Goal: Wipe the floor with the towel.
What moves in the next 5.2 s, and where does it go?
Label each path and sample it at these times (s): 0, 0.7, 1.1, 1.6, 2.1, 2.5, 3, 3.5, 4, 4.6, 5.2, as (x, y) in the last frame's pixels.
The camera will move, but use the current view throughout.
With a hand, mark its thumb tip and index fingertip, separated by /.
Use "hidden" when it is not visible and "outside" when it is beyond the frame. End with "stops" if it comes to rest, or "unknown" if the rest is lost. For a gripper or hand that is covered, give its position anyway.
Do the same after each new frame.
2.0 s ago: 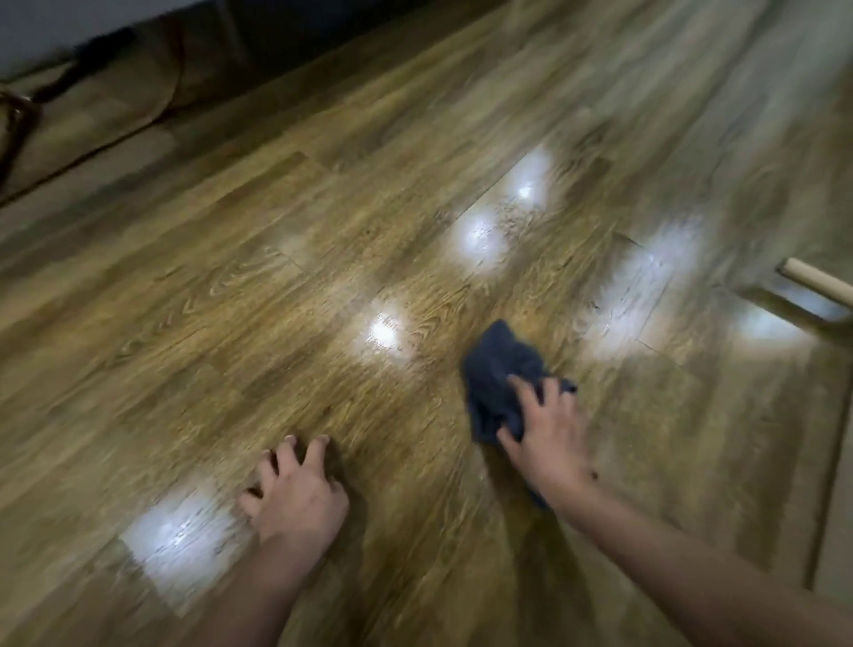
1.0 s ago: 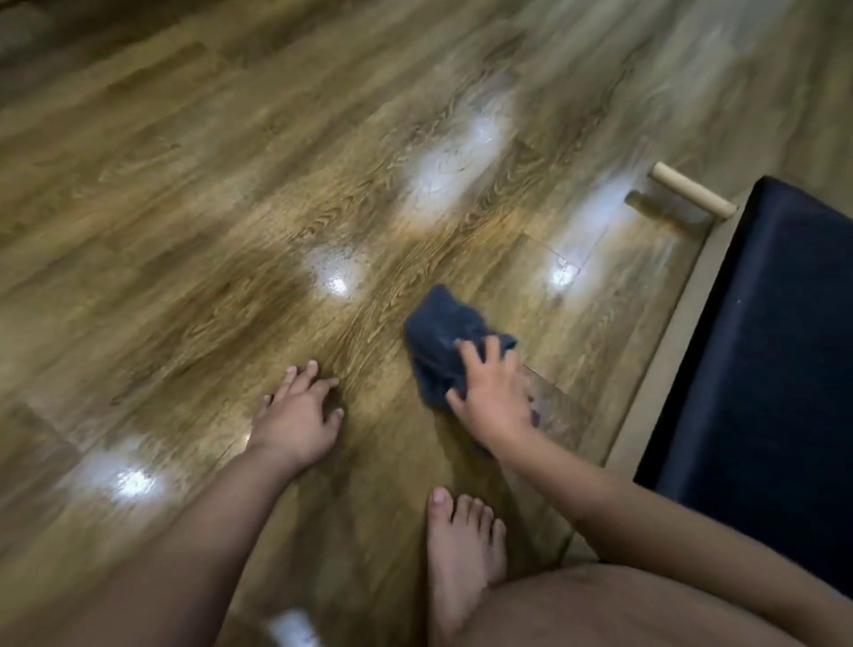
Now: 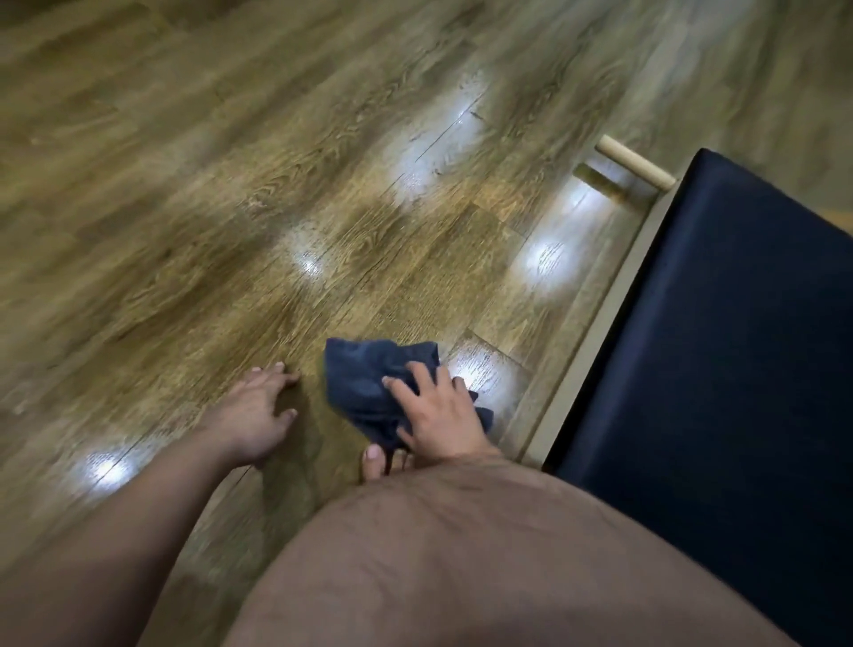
dark gray towel: (389, 390) (335, 278) (210, 337) (95, 261) outside outside outside outside outside outside outside
left hand: (295, 409)/(297, 370) (193, 330)/(200, 319) outside outside outside outside outside outside outside outside outside
right hand: (399, 426)/(393, 378) (322, 314)/(332, 263) (255, 348)/(206, 314) (99, 304)/(94, 255) outside outside outside outside outside outside outside

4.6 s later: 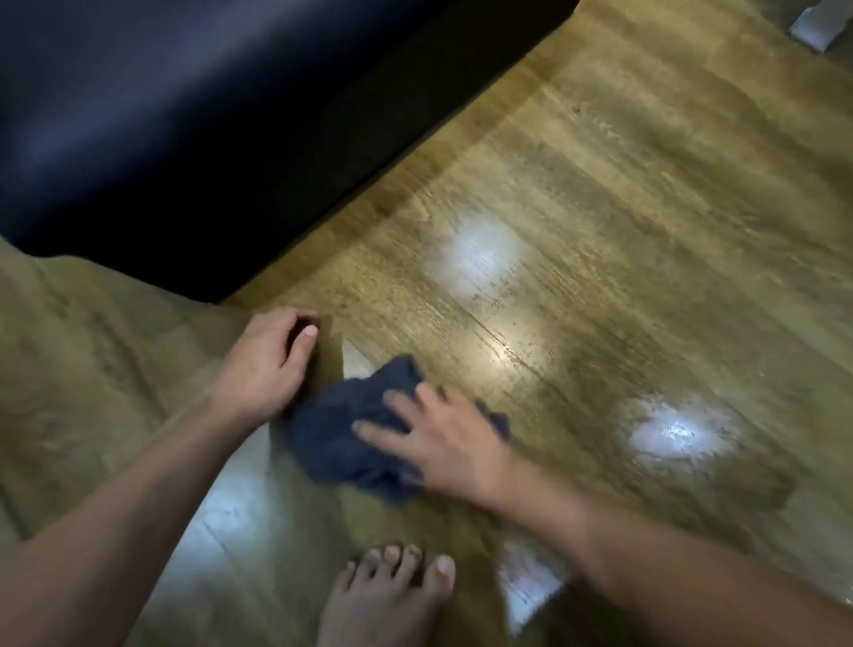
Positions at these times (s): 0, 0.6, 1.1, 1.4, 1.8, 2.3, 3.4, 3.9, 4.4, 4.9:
dark gray towel: (371, 430) (446, 422) (830, 393) (700, 511) outside outside outside outside outside outside
left hand: (313, 327)/(317, 322) (371, 376)/(368, 364) (536, 439)/(546, 390) (677, 379)/(676, 372) (836, 497)/(809, 460) outside outside outside outside outside
right hand: (397, 463)/(364, 423) (436, 478)/(430, 410) (811, 412)/outside (691, 564)/(693, 491) outside outside outside outside outside outside

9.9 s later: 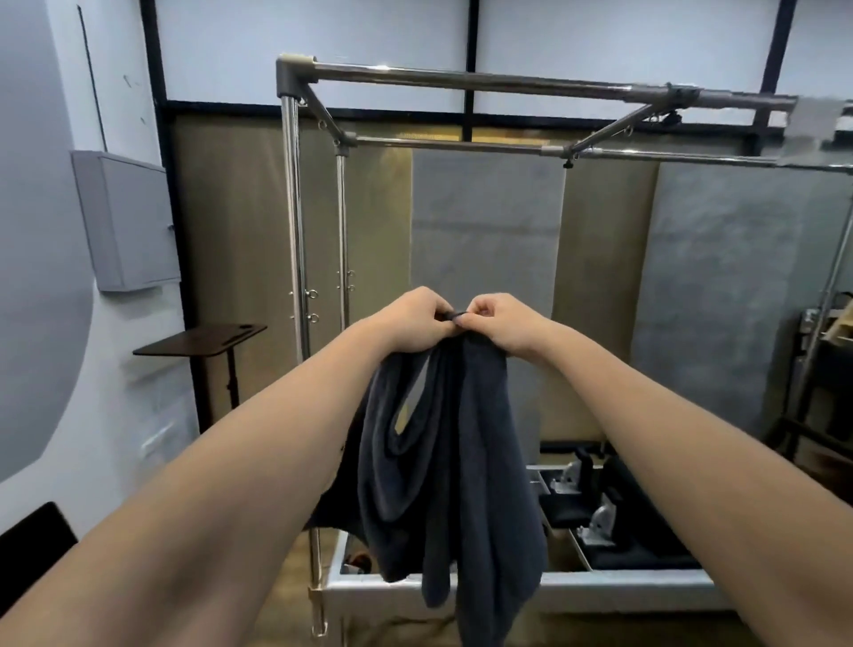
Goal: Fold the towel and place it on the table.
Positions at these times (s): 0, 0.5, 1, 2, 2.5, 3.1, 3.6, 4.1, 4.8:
dark gray towel: (446, 474) (418, 458) (394, 527) (409, 483) (418, 523) (415, 477) (380, 456) (403, 415) (409, 456)
left hand: (461, 324)/(441, 337) (403, 331)/(404, 343) (388, 387)/(374, 397) (419, 385)/(426, 371) (421, 385)/(426, 372) (408, 351)/(428, 340) (329, 306)/(351, 295) (279, 320)/(299, 304) (297, 359)/(314, 361)
right hand: (452, 317)/(470, 328) (478, 515)/(481, 507) (441, 425)/(445, 427) (439, 408)/(420, 394) (424, 377)/(423, 387) (413, 397)/(426, 393) (456, 448)/(477, 469) (506, 327)/(507, 317) (503, 366)/(506, 360)

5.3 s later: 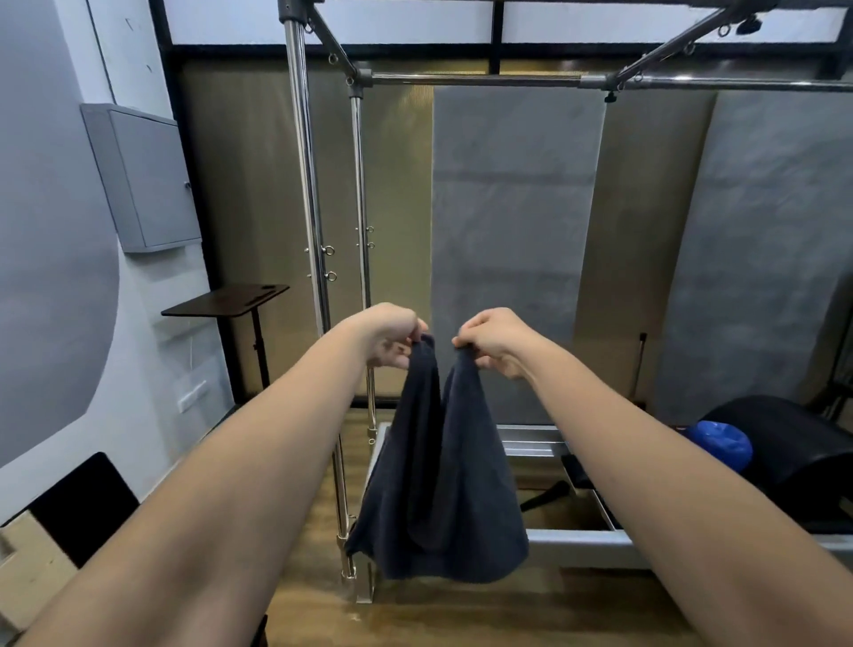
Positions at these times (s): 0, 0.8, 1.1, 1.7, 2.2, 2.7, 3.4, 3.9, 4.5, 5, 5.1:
dark gray towel: (440, 474) (437, 417) (413, 437) (441, 373) (438, 359) (446, 407) (429, 367) (392, 318) (329, 456) (290, 434) (287, 427)
left hand: (408, 343)/(430, 337) (442, 305)/(454, 284) (424, 296)/(436, 275) (374, 262)/(383, 249) (402, 316)/(423, 350) (400, 368)/(400, 373) (375, 315)/(383, 314) (324, 248)/(341, 255) (280, 413)/(296, 420) (259, 405)/(263, 410) (251, 398)/(262, 404)
right hand: (455, 347)/(460, 336) (459, 294)/(468, 303) (451, 373)/(447, 365) (462, 269)/(487, 279) (477, 292)/(440, 330) (469, 325)/(472, 348) (485, 332)/(476, 295) (435, 254)/(446, 251) (343, 402)/(347, 429) (321, 394)/(316, 400) (317, 388)/(312, 397)

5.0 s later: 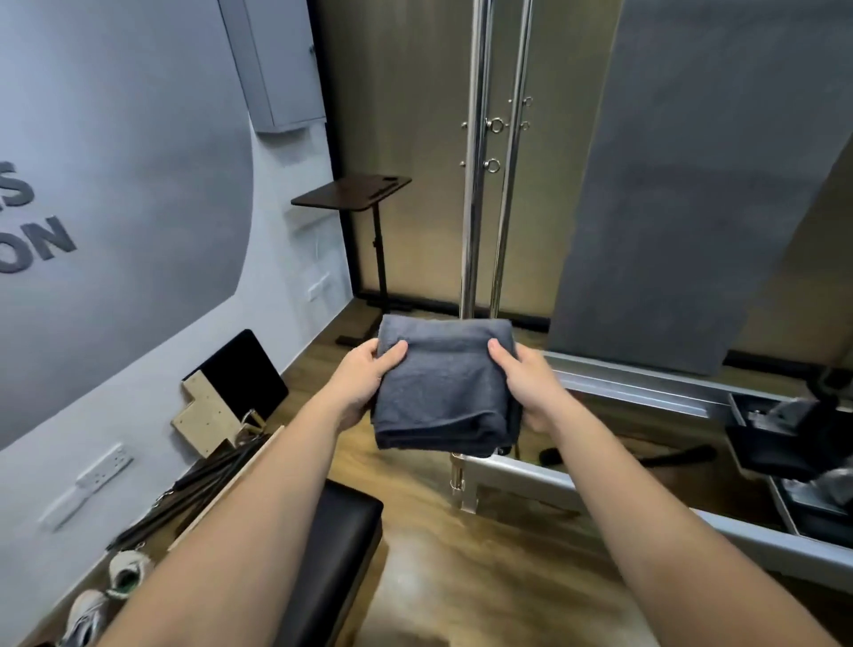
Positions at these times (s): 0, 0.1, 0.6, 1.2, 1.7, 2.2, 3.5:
dark gray towel: (444, 384) (436, 370) (368, 300) (305, 221) (302, 207) (309, 180) (317, 191)
left hand: (409, 343)/(410, 346) (395, 328)/(406, 335) (320, 279)/(336, 281) (281, 215)/(277, 206) (288, 207)/(276, 192) (297, 177)/(290, 168) (312, 192)/(314, 189)
right hand: (487, 338)/(478, 344) (477, 325)/(467, 335) (395, 277)/(386, 272) (322, 209)/(322, 197) (315, 195)/(312, 187) (323, 172)/(324, 167) (315, 190)/(326, 187)

